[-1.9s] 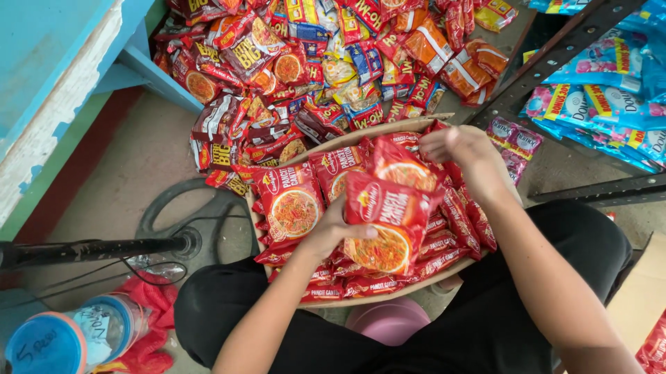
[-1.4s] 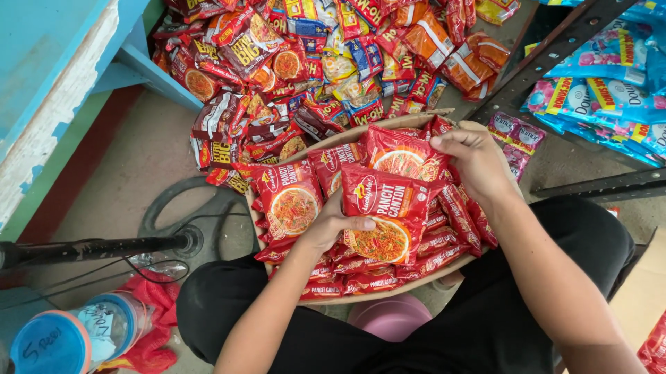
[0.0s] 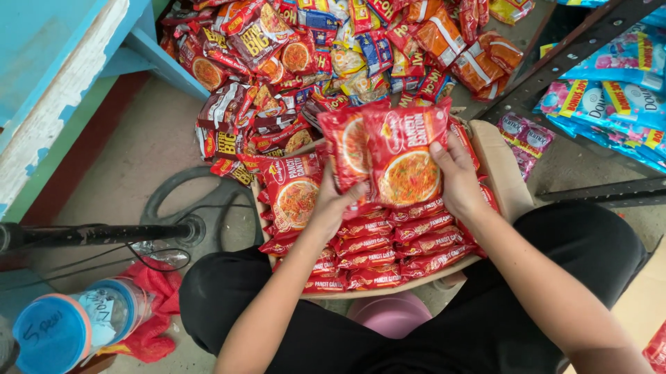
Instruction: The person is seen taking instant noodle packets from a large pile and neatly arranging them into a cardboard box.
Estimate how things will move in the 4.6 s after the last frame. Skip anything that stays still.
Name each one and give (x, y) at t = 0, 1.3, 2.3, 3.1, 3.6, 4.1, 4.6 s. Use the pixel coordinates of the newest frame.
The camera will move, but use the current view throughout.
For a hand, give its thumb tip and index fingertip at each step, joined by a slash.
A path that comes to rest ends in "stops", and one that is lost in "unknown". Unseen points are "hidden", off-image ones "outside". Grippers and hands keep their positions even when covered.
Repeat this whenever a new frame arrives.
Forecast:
red Pancit Canton noodle packet: (408, 156) (424, 206) (436, 132) (428, 142) (406, 162) (403, 159) (402, 156)
red Pancit Canton noodle packet: (349, 145) (390, 167) (326, 140) (259, 125) (264, 128) (281, 130) (331, 147)
left hand: (367, 185)/(346, 152) (395, 218)/(366, 163) (320, 162)/(314, 145) (250, 141)/(245, 126) (255, 143)/(248, 127) (274, 145)/(268, 132) (324, 165)/(322, 150)
right hand: (434, 144)/(426, 130) (442, 142)/(435, 139) (461, 138)/(454, 127) (457, 132)/(451, 130) (424, 156)/(435, 153) (385, 168)/(400, 130) (397, 163)/(392, 142)

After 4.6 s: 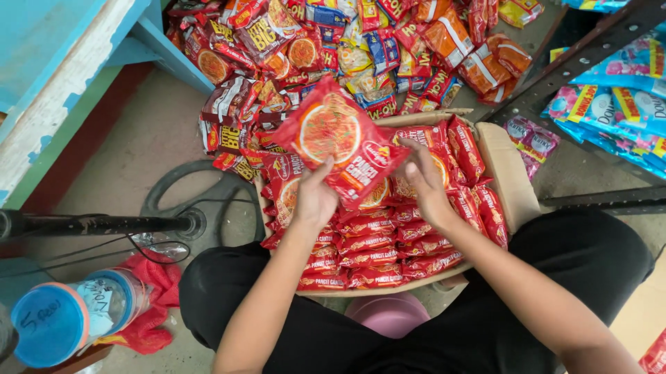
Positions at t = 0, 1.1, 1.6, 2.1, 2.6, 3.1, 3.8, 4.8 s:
red Pancit Canton noodle packet: (339, 142) (395, 177) (402, 242) (400, 228) (411, 211) (401, 237) (404, 220) (477, 151)
left hand: (331, 160)/(329, 146) (345, 159)/(367, 162) (405, 234)/(408, 204) (402, 227)/(404, 203) (403, 222)/(406, 197) (402, 240)/(397, 220) (398, 226)/(398, 205) (367, 190)/(358, 157)
right hand: (405, 161)/(400, 140) (436, 144)/(435, 158) (400, 189)/(404, 186) (407, 190)/(429, 194) (422, 165)/(447, 178) (403, 191)/(403, 186) (438, 158)/(432, 159) (489, 149)/(491, 142)

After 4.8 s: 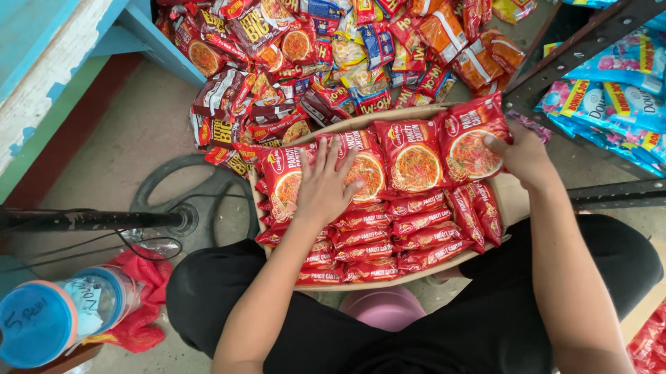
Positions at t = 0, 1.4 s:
red Pancit Canton noodle packet: (473, 141) (455, 142)
left hand: (363, 180)/(354, 147) (340, 186)/(330, 153)

